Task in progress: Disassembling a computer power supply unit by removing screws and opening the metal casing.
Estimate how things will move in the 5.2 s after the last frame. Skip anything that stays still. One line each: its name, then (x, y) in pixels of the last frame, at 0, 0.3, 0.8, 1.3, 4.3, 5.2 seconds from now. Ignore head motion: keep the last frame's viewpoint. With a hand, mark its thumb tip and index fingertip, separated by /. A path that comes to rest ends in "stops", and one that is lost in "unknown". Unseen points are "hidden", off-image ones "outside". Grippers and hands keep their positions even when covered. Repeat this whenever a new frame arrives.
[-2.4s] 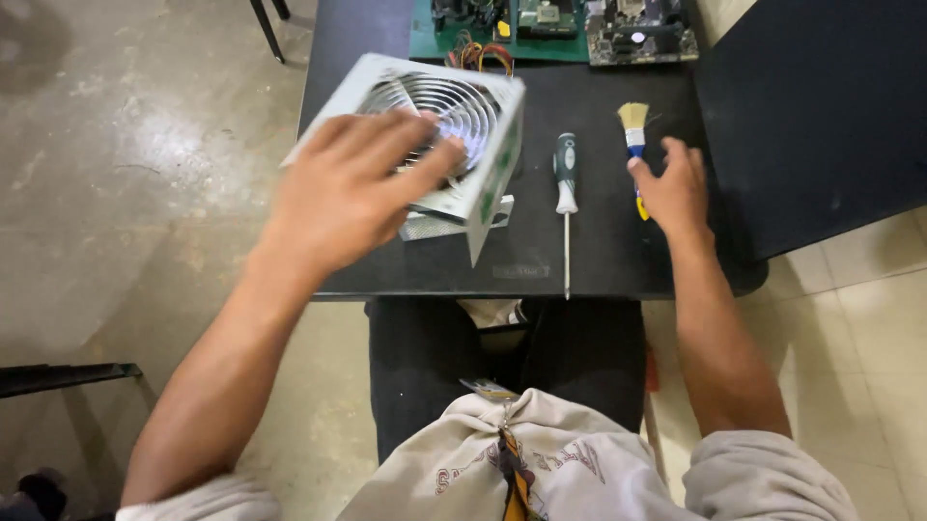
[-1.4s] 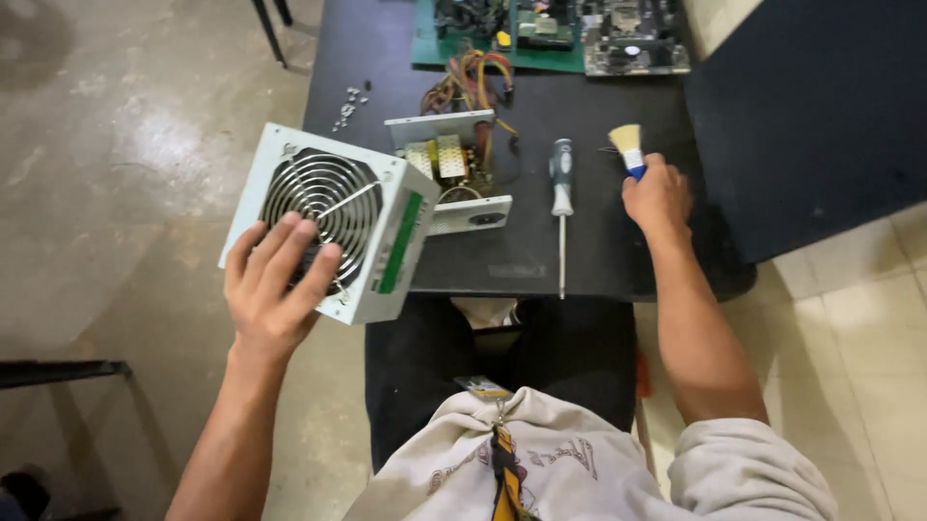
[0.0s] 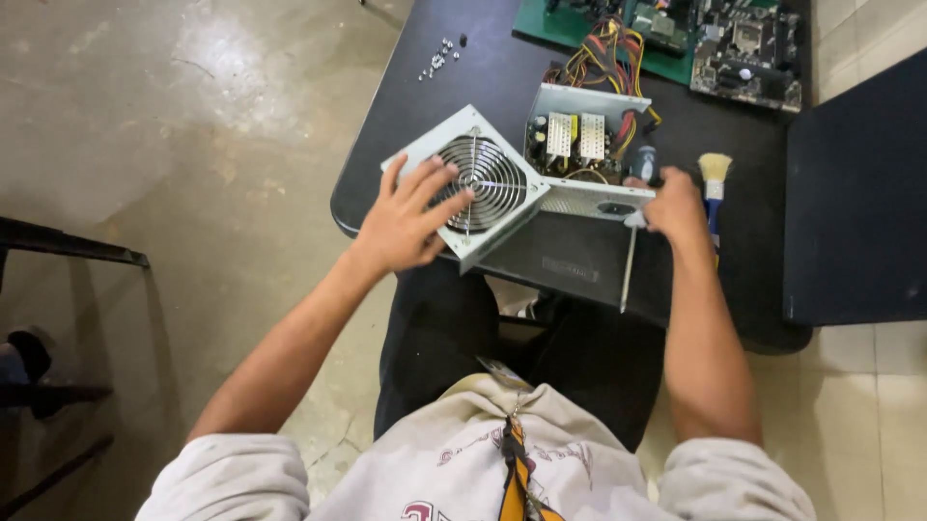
grey power supply cover with fan grille: (472, 185) (470, 179) (471, 186) (496, 187) (503, 192) (503, 192)
open power supply base with circuit board and wires: (587, 152) (587, 152) (581, 145) (654, 167) stops
screwdriver with blue-grey handle: (637, 210) (708, 205) (620, 240) (706, 233) hidden (666, 88)
left hand: (452, 222)/(472, 194) (423, 212)/(461, 185) (454, 227)/(469, 194) (500, 272)/(498, 194) (583, 143)/(582, 140) (545, 170)/(555, 167)
right hand: (643, 187)/(658, 177) (686, 176)/(702, 159) (605, 217)/(635, 176) (709, 205)/(781, 137) unknown

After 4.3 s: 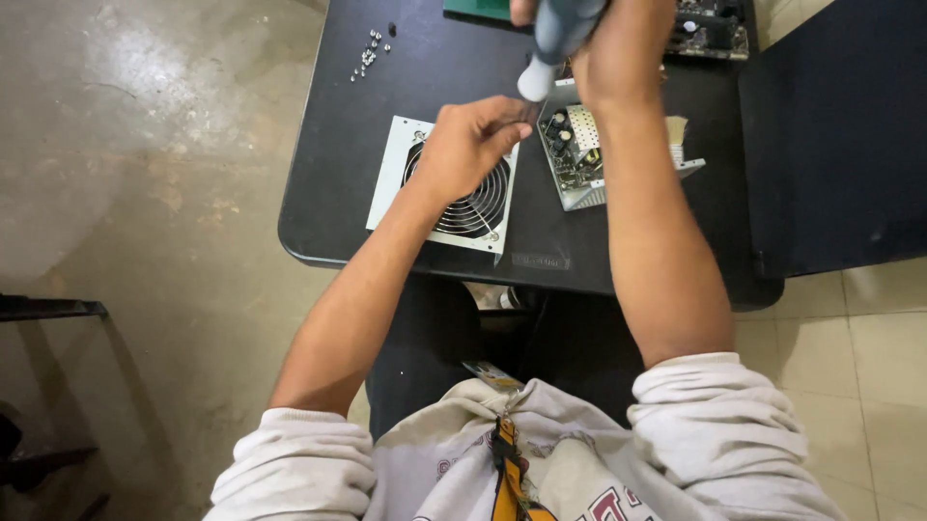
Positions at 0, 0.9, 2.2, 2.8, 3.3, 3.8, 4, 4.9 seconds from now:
screwdriver with blue-grey handle: hidden (583, 71) (606, 247) (595, 271) (597, 271) (591, 268) (616, 247) (562, 180)
small silver screw: hidden (510, 151) hidden (350, 89) stops
left hand: (527, 129)/(526, 126) (494, 160)/(504, 155) (406, 66)/(410, 71) (342, 95)/(348, 86) (325, 94)/(340, 66) (375, 118)/(380, 98) (384, 147)/(384, 122) (476, 233)/(473, 254)

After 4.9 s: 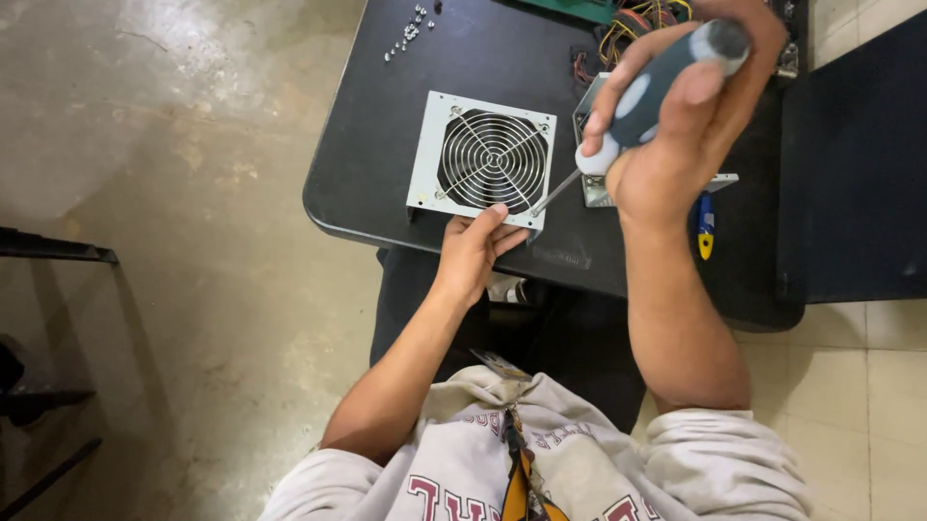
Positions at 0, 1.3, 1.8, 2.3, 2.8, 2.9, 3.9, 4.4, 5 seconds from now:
grey power supply cover with fan grille: (488, 159) (498, 160) (500, 155) (495, 153) (495, 150) (493, 150) (495, 129) (488, 141) (496, 140)
screwdriver with blue-grey handle: (616, 137) (602, 134) (601, 133) (613, 133) (615, 123) (629, 104) (493, 183) (525, 160) (519, 174)
left hand: (502, 206)/(496, 227) (506, 205)/(512, 214) (503, 198)/(511, 206) (504, 214)/(463, 194) (494, 216)/(450, 187) (489, 213)/(458, 200) (483, 198)/(468, 195) (489, 199)/(485, 192) (490, 204)/(494, 194)
right hand: (705, 82)/(698, 6) (665, 123)/(594, 47) (640, 135)/(586, 101) (633, 146)/(587, 119) (657, 109)/(573, 103) (691, 102)/(590, 92) (506, 204)/(523, 207) (513, 185)/(530, 192) (504, 191)/(522, 202)

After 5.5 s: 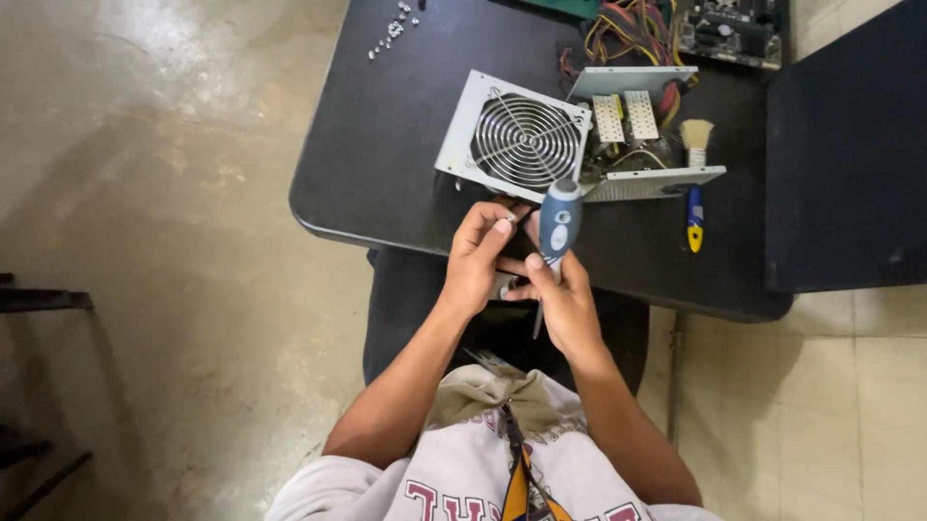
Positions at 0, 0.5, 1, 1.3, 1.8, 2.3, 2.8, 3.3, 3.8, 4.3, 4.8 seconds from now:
grey power supply cover with fan grille: (520, 139) (520, 139) (520, 139) (520, 139) (520, 139) (533, 170) (501, 181) (503, 183) (502, 181) stops
screwdriver with blue-grey handle: (553, 253) (576, 247) (571, 237) (574, 242) (569, 239) (541, 257) (659, 178) (517, 23) (507, 33) (467, 34) (472, 39)
small silver screw: (511, 217) (519, 226) (453, 158) (416, 121) (360, 64) stops
small silver screw: (471, 164) (471, 164) (471, 164) (471, 164) (471, 164) (471, 164) (471, 164) (471, 164) (411, 105) (394, 78) (397, 88)
left hand: (502, 220)/(507, 217) (514, 225)/(520, 219) (403, 142)/(416, 171) (357, 77)/(352, 78) (413, 140)/(406, 152) (509, 207)/(478, 200) (456, 167)/(461, 154) (464, 167)/(467, 134) (463, 164)/(469, 134) (466, 165)/(472, 137) (469, 164)/(477, 142)
right hand: (530, 252)/(531, 227) (556, 243)/(560, 210) (557, 231)/(561, 212) (558, 242)/(566, 211) (553, 235)/(553, 221) (522, 255)/(523, 244) (671, 147)/(667, 90) outside outside outside outside

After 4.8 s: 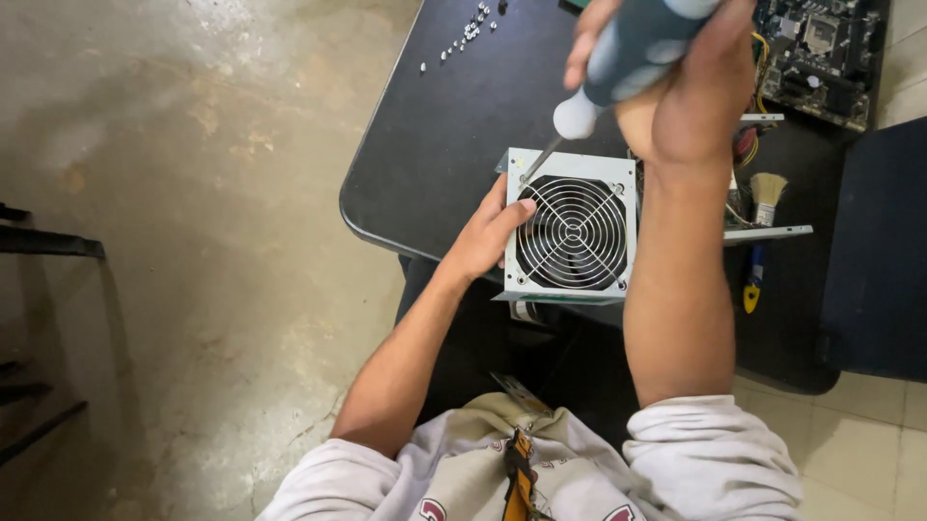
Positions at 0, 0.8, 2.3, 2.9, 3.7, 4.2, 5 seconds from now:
grey power supply cover with fan grille: (571, 229) (566, 229) (574, 228) (575, 227) (586, 231) (564, 238) (555, 246)
screwdriver with blue-grey handle: (591, 101) (622, 94) (621, 60) (683, 31) (567, 134) (569, 37) (520, 24)
left hand: (530, 202)/(539, 175) (529, 200)/(540, 176) (534, 197)/(542, 175) (533, 197)/(543, 171) (545, 203)/(544, 171) (517, 214)/(517, 182) (516, 231)/(510, 188)
right hand: (727, 21)/(626, 25) (668, 72)/(639, 25) (567, 101)/(555, 101) (624, 66)/(619, 81) (588, 165)/(605, 192) (580, 73)/(606, 97) (528, 62)/(533, 77)

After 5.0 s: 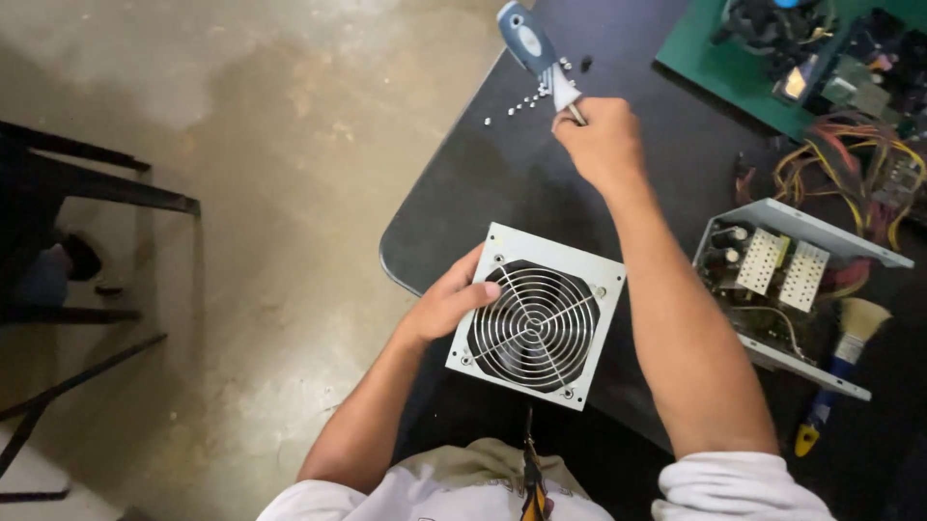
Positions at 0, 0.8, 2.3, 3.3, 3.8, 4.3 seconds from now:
grey power supply cover with fan grille: (535, 320) (540, 307) (548, 301) (550, 302) stops
screwdriver with blue-grey handle: (558, 82) (563, 77) (703, 233) (716, 247) (718, 228) (713, 258)
left hand: (506, 292)/(516, 245) (502, 276)/(521, 240) (511, 276)/(528, 233) (512, 267)/(533, 240) stops
right hand: (562, 121)/(565, 135) (549, 105)/(561, 73) (738, 245)/(684, 208) (694, 190)/(706, 211) (780, 197)/(825, 129) (724, 204)/(836, 199)

